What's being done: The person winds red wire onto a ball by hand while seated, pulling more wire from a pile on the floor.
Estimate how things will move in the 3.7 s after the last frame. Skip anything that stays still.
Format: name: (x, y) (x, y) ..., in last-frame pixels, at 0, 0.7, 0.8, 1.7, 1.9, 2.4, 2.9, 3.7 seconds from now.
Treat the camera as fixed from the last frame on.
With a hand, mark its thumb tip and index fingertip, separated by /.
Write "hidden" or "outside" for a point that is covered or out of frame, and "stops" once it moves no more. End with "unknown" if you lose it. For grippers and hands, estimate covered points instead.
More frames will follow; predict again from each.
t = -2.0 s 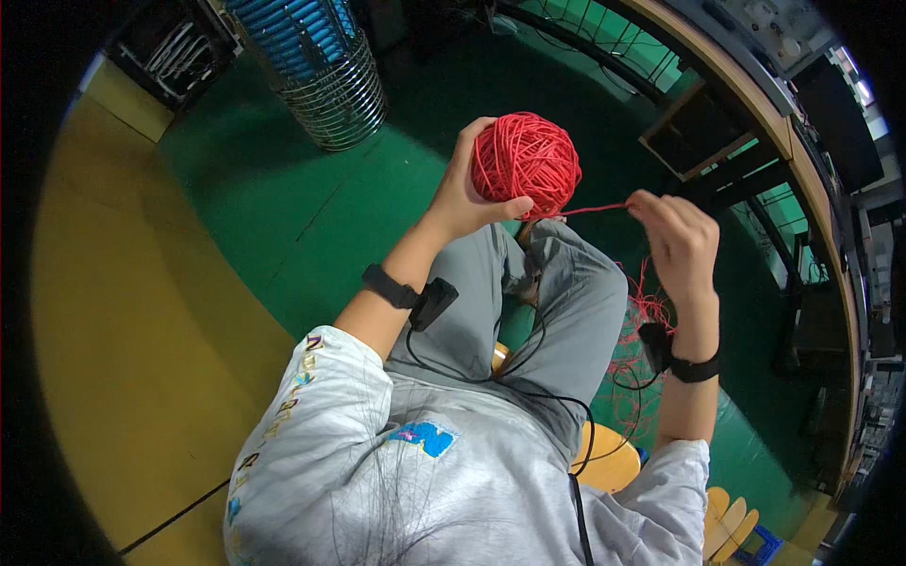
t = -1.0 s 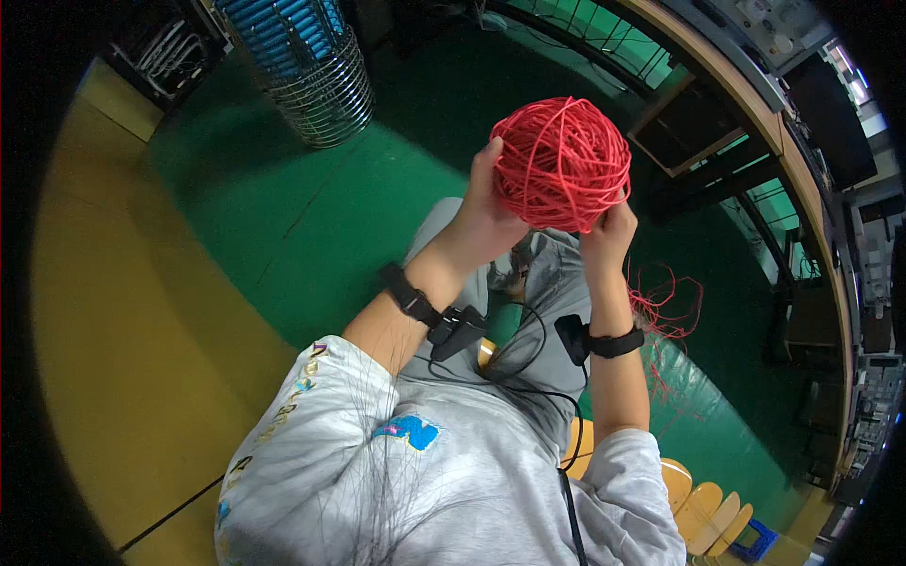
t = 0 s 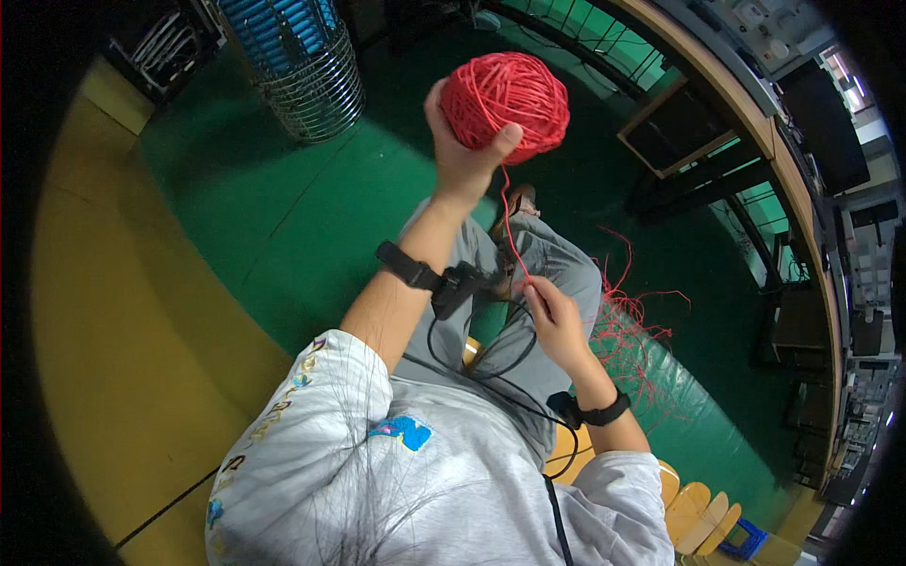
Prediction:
ball of red wire: (505, 106) (564, 202) (572, 219) (558, 153) (549, 144) (536, 131) (538, 138) (540, 149)
left hand: (519, 132)/(454, 82) (561, 242)/(533, 132) (563, 254)/(554, 149) (502, 140)/(549, 132) (483, 132)/(543, 125) (469, 126)/(521, 111) unknown
right hand: (527, 292)/(523, 273) (647, 175)/(657, 174) (635, 178)/(639, 178) (530, 234)/(546, 197) (560, 228)/(573, 201) (569, 217)/(577, 205) (581, 231)/(576, 214) (556, 234)/(542, 229)

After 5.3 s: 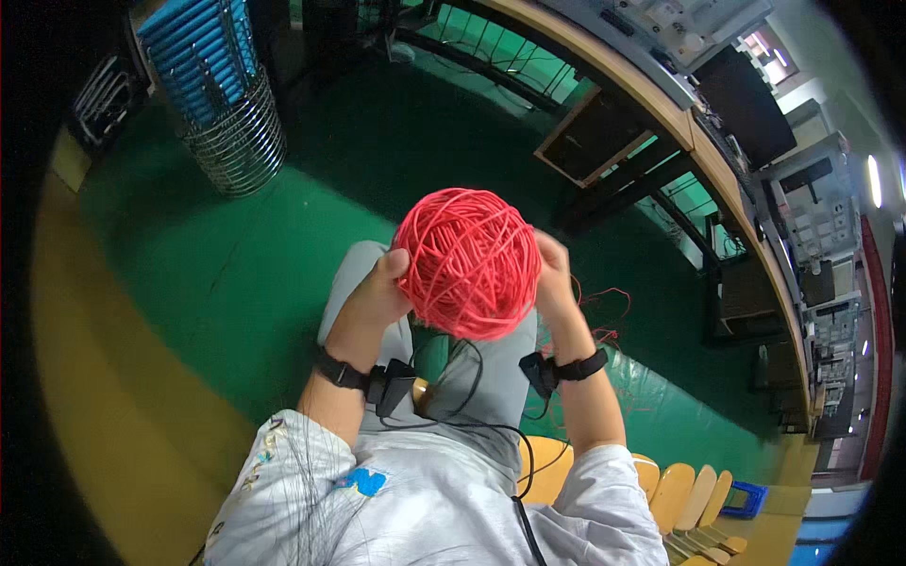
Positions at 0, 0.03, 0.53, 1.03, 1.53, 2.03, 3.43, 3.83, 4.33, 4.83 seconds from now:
ball of red wire: (466, 263) (465, 257) (471, 234) (439, 232) (506, 305) (453, 219) (497, 325) (505, 262) (452, 201) (426, 191)
left hand: (399, 264)/(452, 231) (398, 255)/(450, 225) (435, 229)/(452, 201) (455, 260)/(412, 197) (478, 309)/(494, 244) (464, 234)/(413, 184) (450, 300)/(503, 266) (485, 274)/(474, 207) (446, 223)/(394, 168) (452, 228)/(384, 163)
right hand: (516, 242)/(511, 246) (509, 246)/(501, 249) (443, 316)/(446, 299) (525, 320)/(532, 323) (548, 214)/(540, 251) (460, 313)/(467, 326) (553, 252)/(537, 265) (460, 303)/(456, 310) (474, 342)/(479, 346) (557, 357)/(560, 357)

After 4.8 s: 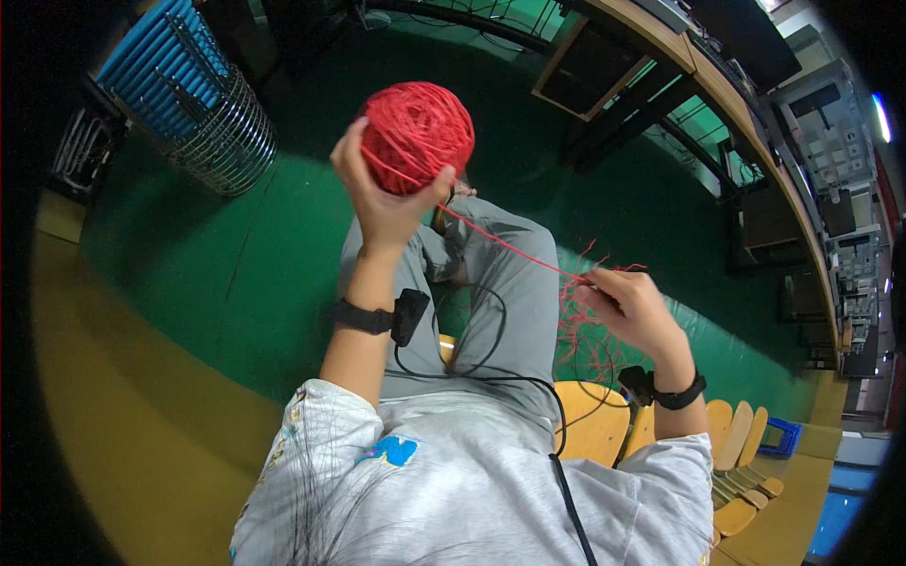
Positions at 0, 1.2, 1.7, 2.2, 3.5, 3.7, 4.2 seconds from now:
ball of red wire: (416, 137) (500, 221) (500, 199) (544, 184) hidden hidden (867, 346)
tangle of loose red wire: (592, 311) (592, 311) (592, 311) (592, 311) (582, 322) (588, 302) (628, 255)
left hand: (451, 171)/(367, 117) (440, 198)/(484, 186) (484, 195)/(476, 160) (563, 235)/(506, 138) (597, 283)/(588, 283) (657, 207)/(635, 218) outside
right hand: (583, 295)/(587, 295) (509, 201)/(503, 181) (492, 261)/(481, 239) (573, 224)/(584, 173) unknown

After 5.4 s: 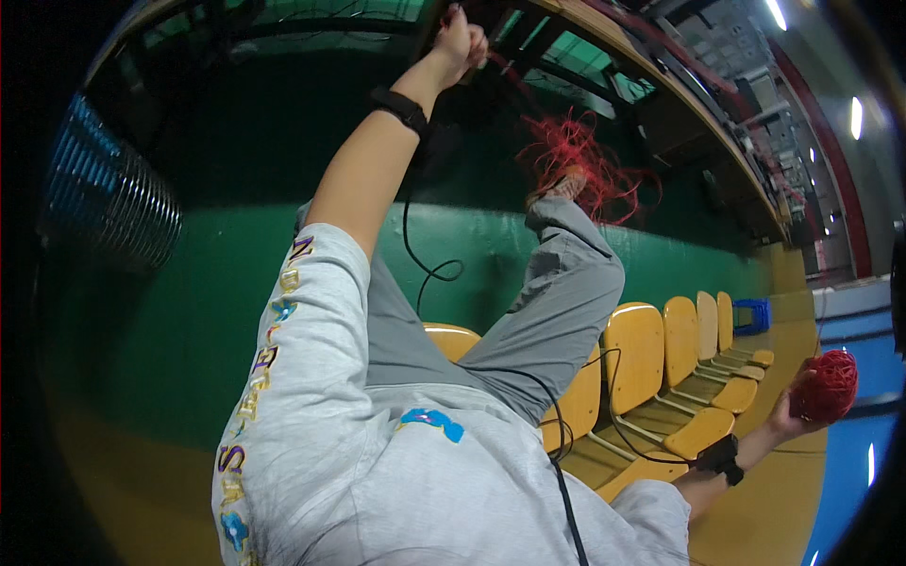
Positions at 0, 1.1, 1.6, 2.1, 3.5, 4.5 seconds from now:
ball of red wire: (825, 388) (754, 277) (749, 273) (745, 276) (714, 208) (635, 219)
tangle of loose red wire: (580, 163) (444, 140) (401, 153) hidden (453, 153) (453, 153)
left hand: (460, 3)/(467, 44) outside/(414, 13) outside unknown
right hand: (827, 416)/(832, 375) (765, 309)/(755, 268) (758, 303)/(744, 264) (752, 306)/(738, 266) (709, 215)/(733, 221) (608, 241)/(675, 226)

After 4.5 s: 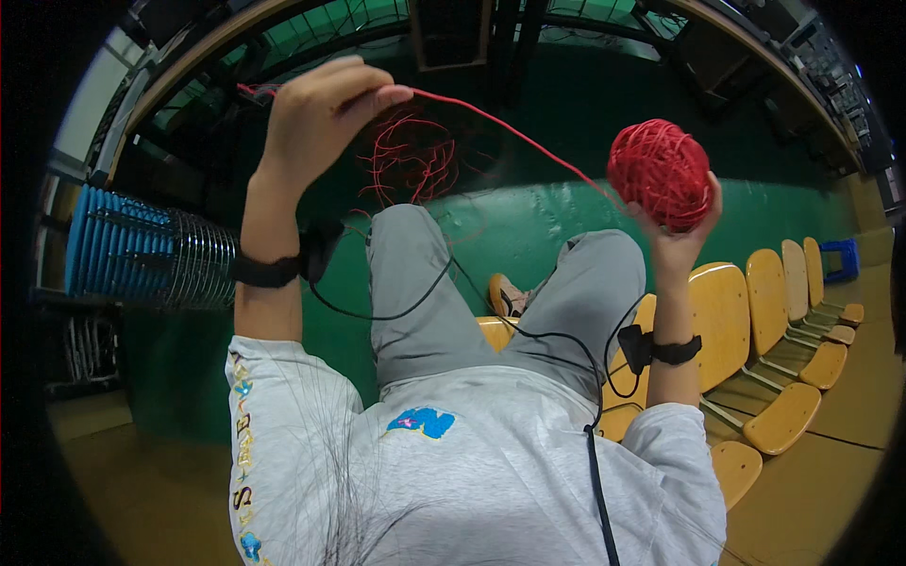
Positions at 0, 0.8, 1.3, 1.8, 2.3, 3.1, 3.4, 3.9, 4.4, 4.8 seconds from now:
ball of red wire: (660, 174) (567, 243) (681, 160) (681, 174) (617, 218) (645, 188) (625, 184) (602, 215) (632, 175) (633, 169)
left hand: (400, 97)/(392, 86) (471, 43)/(467, 47) (579, 182)/(571, 189) (610, 248)/(589, 231) (559, 140)/(556, 127) (615, 234)/(598, 161) (616, 267)/(591, 158) (569, 255)/(576, 149) (564, 204)/(555, 140) (617, 245)/(600, 147)
right hand: (632, 207)/(712, 174) (610, 264)/(585, 212) (728, 221)/(692, 154) (638, 198)/(725, 203) (592, 269)/(670, 231) (697, 243)/(653, 182) (649, 250)/(657, 191) (640, 243)/(637, 148) (661, 233)/(668, 167) (588, 213)/(705, 193)

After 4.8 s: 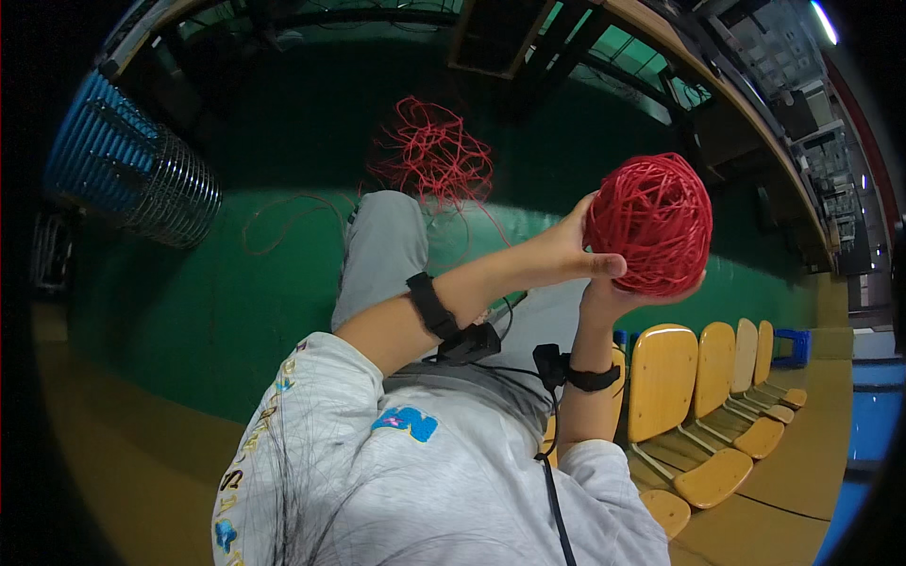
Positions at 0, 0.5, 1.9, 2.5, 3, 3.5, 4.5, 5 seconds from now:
ball of red wire: (650, 225) (618, 218) (617, 223) (599, 210) (603, 222) (584, 212) (585, 320) (589, 314)
left hand: (624, 289)/(620, 196) (576, 260)/(617, 153) (598, 271)/(602, 165) (586, 262)/(601, 160) (582, 287)/(590, 158) (565, 263)/(568, 170) (576, 342)/(610, 285) (566, 290)/(579, 274)
right hand: (600, 253)/(703, 263) (625, 280)/(686, 203) (649, 262)/(629, 216) (672, 263)/(649, 209) (643, 245)/(604, 200) (648, 244)/(626, 209) (602, 288)/(615, 279) (598, 290)/(601, 286)

